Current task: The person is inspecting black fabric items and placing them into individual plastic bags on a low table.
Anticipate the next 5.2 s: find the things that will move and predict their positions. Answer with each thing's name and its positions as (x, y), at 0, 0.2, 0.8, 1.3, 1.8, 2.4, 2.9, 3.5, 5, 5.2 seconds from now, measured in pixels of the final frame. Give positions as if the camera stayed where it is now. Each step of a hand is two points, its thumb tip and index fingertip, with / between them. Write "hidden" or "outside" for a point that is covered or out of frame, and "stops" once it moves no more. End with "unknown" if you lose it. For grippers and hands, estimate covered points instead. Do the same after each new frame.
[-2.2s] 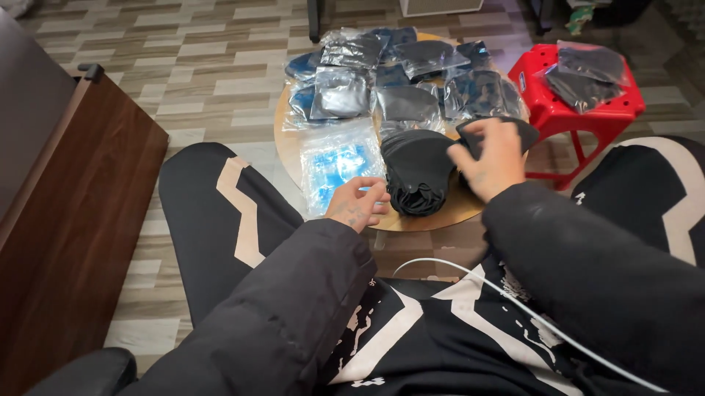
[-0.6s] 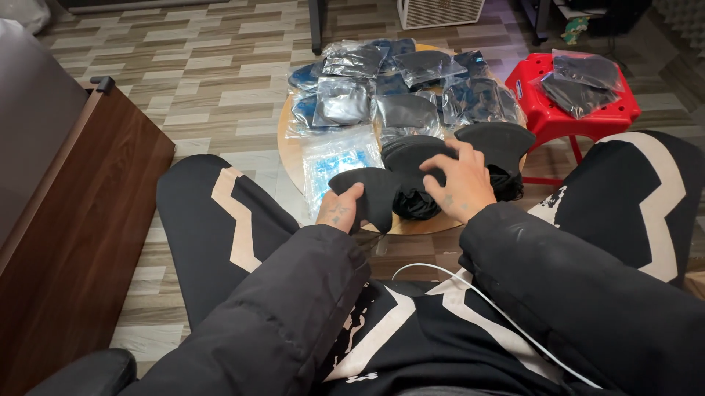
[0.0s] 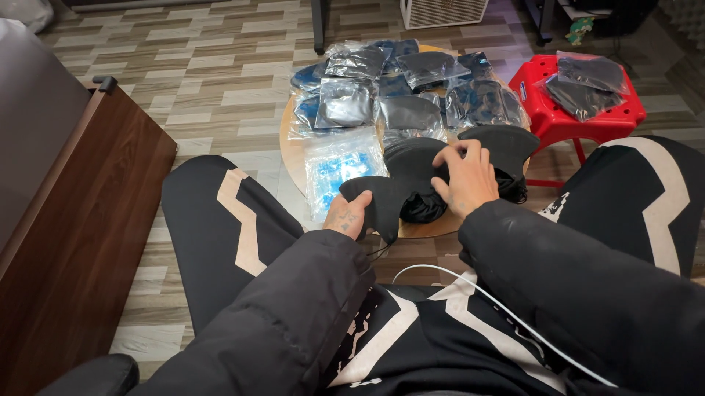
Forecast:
stack of black fabric masks: (377, 199) (378, 198) (374, 191) (383, 205) (396, 199) (402, 200) (373, 196) (378, 199) (386, 203) (395, 199)
black fabric mask: (415, 164) (415, 164) (452, 156) (392, 196) hidden hidden hidden hidden hidden hidden
black fabric mask: hidden hidden hidden (419, 161) (419, 161) (419, 161) (419, 161) (419, 161) (396, 196) (400, 196)
left hand: (362, 196)/(343, 199) (364, 196)/(347, 198) (367, 185)/(356, 191) (385, 179)/(382, 184) (389, 167)/(380, 182) (370, 163)/(384, 158) (361, 182)/(353, 197) (368, 187)/(354, 198) (381, 179)/(372, 186) (376, 157)/(375, 186)
right hand: (436, 184)/(440, 168) (441, 173)/(453, 150) (490, 133)/(483, 127) (419, 181)/(422, 179) (421, 183)/(426, 178) (424, 182)/(415, 192) (428, 173)/(427, 176) (437, 180)/(445, 154) (418, 181)/(422, 180) (420, 180)/(424, 179)

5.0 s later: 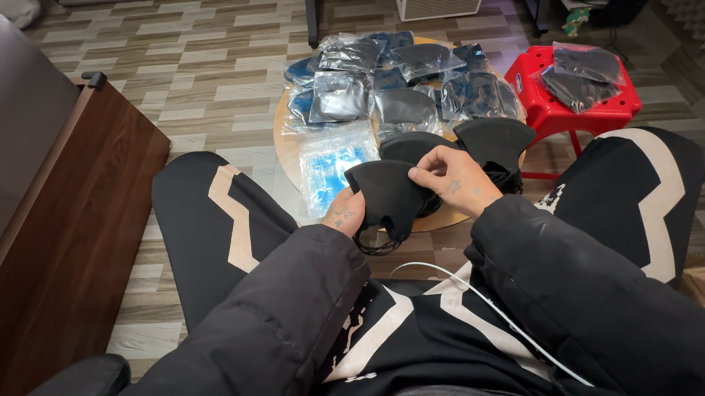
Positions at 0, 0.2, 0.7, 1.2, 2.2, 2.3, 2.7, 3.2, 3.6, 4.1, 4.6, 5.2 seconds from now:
stack of black fabric masks: (381, 197) (391, 193) (395, 187) (394, 189) (372, 191) (371, 192) (371, 191) (369, 200) (381, 198) (391, 192) (396, 191) (390, 190)
black fabric mask: (414, 148) (414, 148) (414, 148) (414, 148) (414, 148) (414, 148) (423, 156) (383, 191) (389, 188) hidden hidden hidden
left hand: (375, 172)/(367, 180) (369, 150)/(370, 180) (349, 147)/(374, 144) (371, 147)/(390, 152) (367, 181)/(351, 193) (366, 181)/(351, 193) (365, 180)/(349, 192) (371, 174)/(357, 183) (394, 171)/(387, 177) (389, 164)/(375, 183) (357, 158)/(372, 153) (385, 169)/(383, 183)
right hand: (413, 174)/(417, 173) (414, 173)/(419, 172) (419, 168)/(411, 177) (410, 163)/(403, 177) (430, 177)/(441, 155) (433, 167)/(445, 145) (452, 140)/(452, 133) (414, 179)/(408, 171) (413, 175)/(417, 174) (414, 173)/(412, 175) (418, 171)/(407, 186) (412, 158)/(408, 168)

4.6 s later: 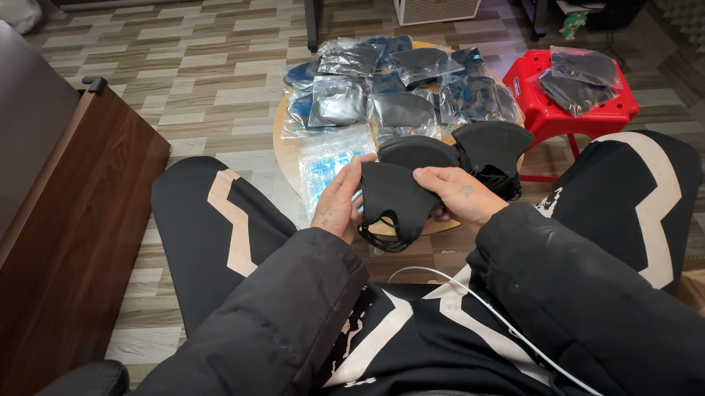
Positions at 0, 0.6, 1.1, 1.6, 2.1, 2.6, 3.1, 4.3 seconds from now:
stack of black fabric masks: (395, 195) (389, 193) (371, 191) (372, 193) (372, 192) (363, 189) (381, 201) (395, 192)
black fabric mask: (416, 152) (416, 152) (416, 152) (416, 152) (421, 161) (417, 192) (389, 194) hidden
left hand: (356, 162)/(371, 157) (384, 173)/(383, 187) (358, 182)/(342, 192) (356, 185)/(341, 193) (358, 183)/(347, 189) (363, 176)/(353, 181) (383, 173)/(372, 180) (391, 172)/(389, 184)
right hand: (417, 175)/(407, 190) (411, 162)/(407, 171) (428, 186)/(422, 175) (438, 169)/(445, 152) (455, 143)/(452, 139) (433, 167)/(426, 167) (413, 182)/(418, 178) (408, 162)/(404, 174)

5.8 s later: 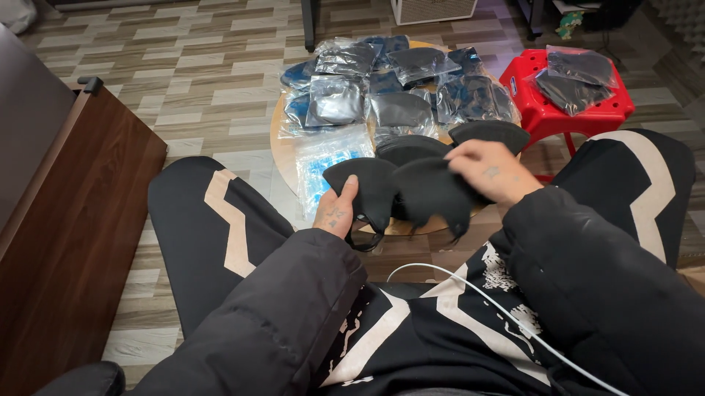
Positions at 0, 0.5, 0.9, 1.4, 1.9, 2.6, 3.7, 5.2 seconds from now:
stack of black fabric masks: (366, 184) (381, 199) (391, 196) (394, 195) (394, 190) (369, 191) (366, 186) (393, 193)
black fabric mask: (433, 189) (388, 192) hidden hidden hidden hidden hidden hidden
black fabric mask: (411, 148) (411, 148) (411, 148) (411, 148) (411, 148) (411, 148) (437, 172) hidden
left hand: (356, 177)/(350, 185) (378, 176)/(374, 184) (385, 166)/(375, 185) (350, 160)/(372, 155) (369, 164)/(380, 168) (358, 183)/(349, 190) (355, 181)/(346, 187) (351, 162)/(369, 155)
right hand: (452, 162)/(446, 157) (411, 178)/(415, 177) (415, 176)/(420, 172) (418, 171)/(408, 183) (414, 162)/(405, 177) (420, 187)/(419, 177) (468, 146)/(463, 145) (414, 169)/(404, 185)

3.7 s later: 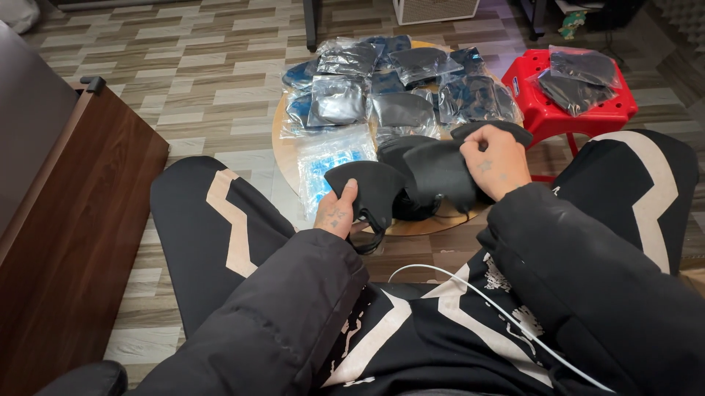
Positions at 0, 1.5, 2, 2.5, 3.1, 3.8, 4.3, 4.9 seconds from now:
stack of black fabric masks: (368, 186) (395, 193) (391, 192) (370, 190) (371, 191) (370, 193) (372, 193) (366, 188)
black fabric mask: hidden (410, 155) (410, 155) (410, 155) (410, 155) (410, 155) (417, 162) (427, 178)
left hand: (357, 180)/(348, 186) (353, 162)/(371, 155) (386, 176)/(383, 186) (366, 182)/(350, 189) (361, 182)/(350, 189) (365, 185)/(350, 190) (360, 185)/(346, 191) (355, 181)/(347, 187)
right hand: (470, 145)/(465, 145) (416, 169)/(407, 185) (398, 159)/(399, 170) (423, 188)/(423, 177) (430, 176)/(440, 153) (435, 167)/(447, 154) (447, 154)/(450, 150) (440, 152)/(435, 155)

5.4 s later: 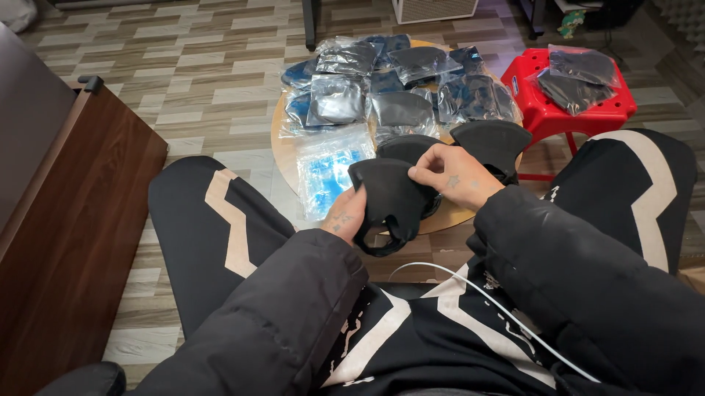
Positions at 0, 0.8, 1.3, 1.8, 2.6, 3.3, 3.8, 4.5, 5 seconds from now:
stack of black fabric masks: (383, 197) (392, 190) (389, 187) (370, 189) (368, 187) (380, 198) (393, 192) (392, 188) (370, 188)
black fabric mask: (410, 148) (410, 148) (410, 148) (410, 148) (433, 142) (385, 190) hidden hidden hidden
left hand: (387, 170)/(379, 178) (350, 156)/(369, 149) (382, 172)/(380, 183) (355, 181)/(343, 190) (351, 183)/(344, 189) (381, 175)/(370, 180) (381, 163)/(380, 175) (369, 160)/(384, 166) (358, 178)/(350, 185)
right hand: (411, 174)/(416, 173) (411, 162)/(407, 184) (405, 153)/(406, 169) (420, 180)/(421, 169) (456, 129)/(455, 126) (409, 179)/(414, 173) (409, 168)/(408, 179) (404, 154)/(402, 170) (418, 184)/(421, 173)

